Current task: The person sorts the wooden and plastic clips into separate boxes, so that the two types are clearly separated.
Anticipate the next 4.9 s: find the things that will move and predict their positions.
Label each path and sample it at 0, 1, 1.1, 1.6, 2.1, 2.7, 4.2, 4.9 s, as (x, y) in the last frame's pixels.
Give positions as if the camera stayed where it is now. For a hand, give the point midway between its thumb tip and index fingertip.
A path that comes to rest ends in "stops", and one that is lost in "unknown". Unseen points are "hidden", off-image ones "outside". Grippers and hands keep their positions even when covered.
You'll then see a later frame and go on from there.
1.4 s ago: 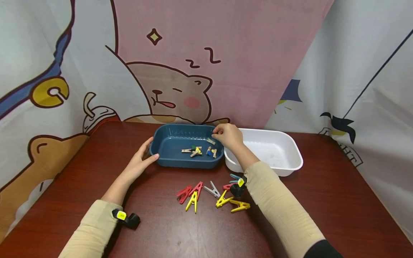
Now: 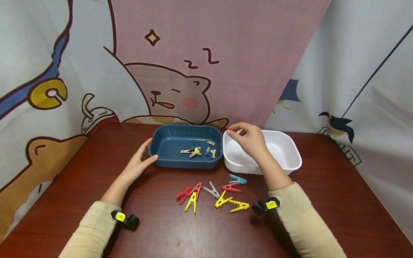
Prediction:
right hand: (233, 131) (274, 135) (279, 135) (298, 133) (305, 140) (305, 151) (302, 156) (302, 156)

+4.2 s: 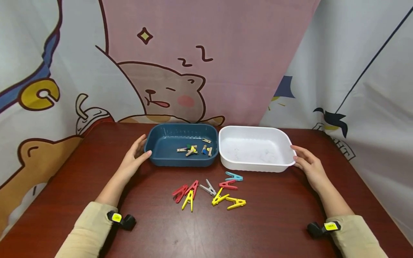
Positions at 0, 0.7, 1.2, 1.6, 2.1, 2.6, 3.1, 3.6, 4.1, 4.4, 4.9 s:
red plastic clip: (180, 193) (180, 193) (180, 193) (180, 193) (180, 193) (180, 192) (179, 193) (181, 187) (193, 178) (205, 173) (223, 158)
left hand: (152, 143) (154, 138) (177, 157) (185, 173) (185, 188) (186, 192) (183, 192) (185, 185) (195, 177) (209, 171) (226, 156)

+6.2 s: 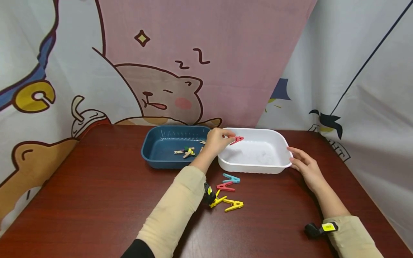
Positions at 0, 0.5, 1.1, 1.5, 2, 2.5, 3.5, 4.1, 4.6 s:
red plastic clip: (237, 140) (236, 142) (230, 149) stops
left hand: (240, 137) (240, 139) (239, 137) (243, 133) (247, 144) (249, 171) (240, 209) (239, 209) (241, 203)

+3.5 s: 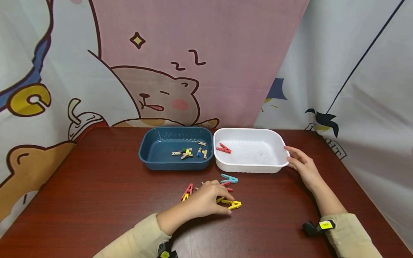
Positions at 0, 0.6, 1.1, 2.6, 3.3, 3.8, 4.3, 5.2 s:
yellow plastic clip: (233, 205) (233, 205) (235, 201) (239, 141) (237, 139) (236, 140) (233, 142) (233, 142)
left hand: (238, 209) (236, 209) (239, 203) (244, 142) (242, 138) (241, 141) (241, 141) (250, 140)

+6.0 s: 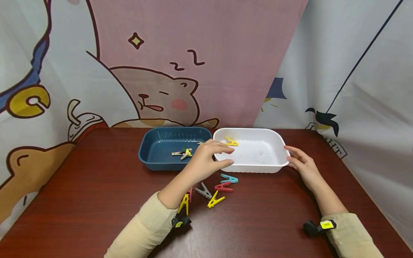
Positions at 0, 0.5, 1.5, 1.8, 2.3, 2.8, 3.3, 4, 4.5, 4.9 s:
left hand: (239, 157) (228, 171) (202, 186) (199, 191) (198, 194) (197, 193) (197, 192) (198, 189) stops

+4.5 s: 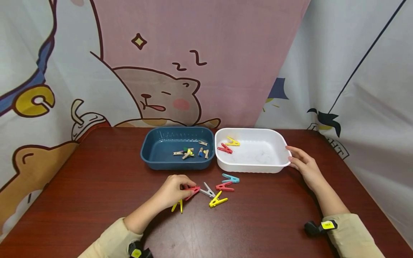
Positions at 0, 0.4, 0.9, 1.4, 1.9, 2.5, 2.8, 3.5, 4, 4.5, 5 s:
red plastic clip: (194, 191) (194, 189) (203, 181) (219, 162) (233, 148) (243, 141) (243, 141) (243, 145) (240, 153) stops
left hand: (199, 190) (200, 187) (209, 180) (226, 161) (239, 147) (249, 139) (250, 139) (248, 143) (248, 143) (253, 138) (257, 142)

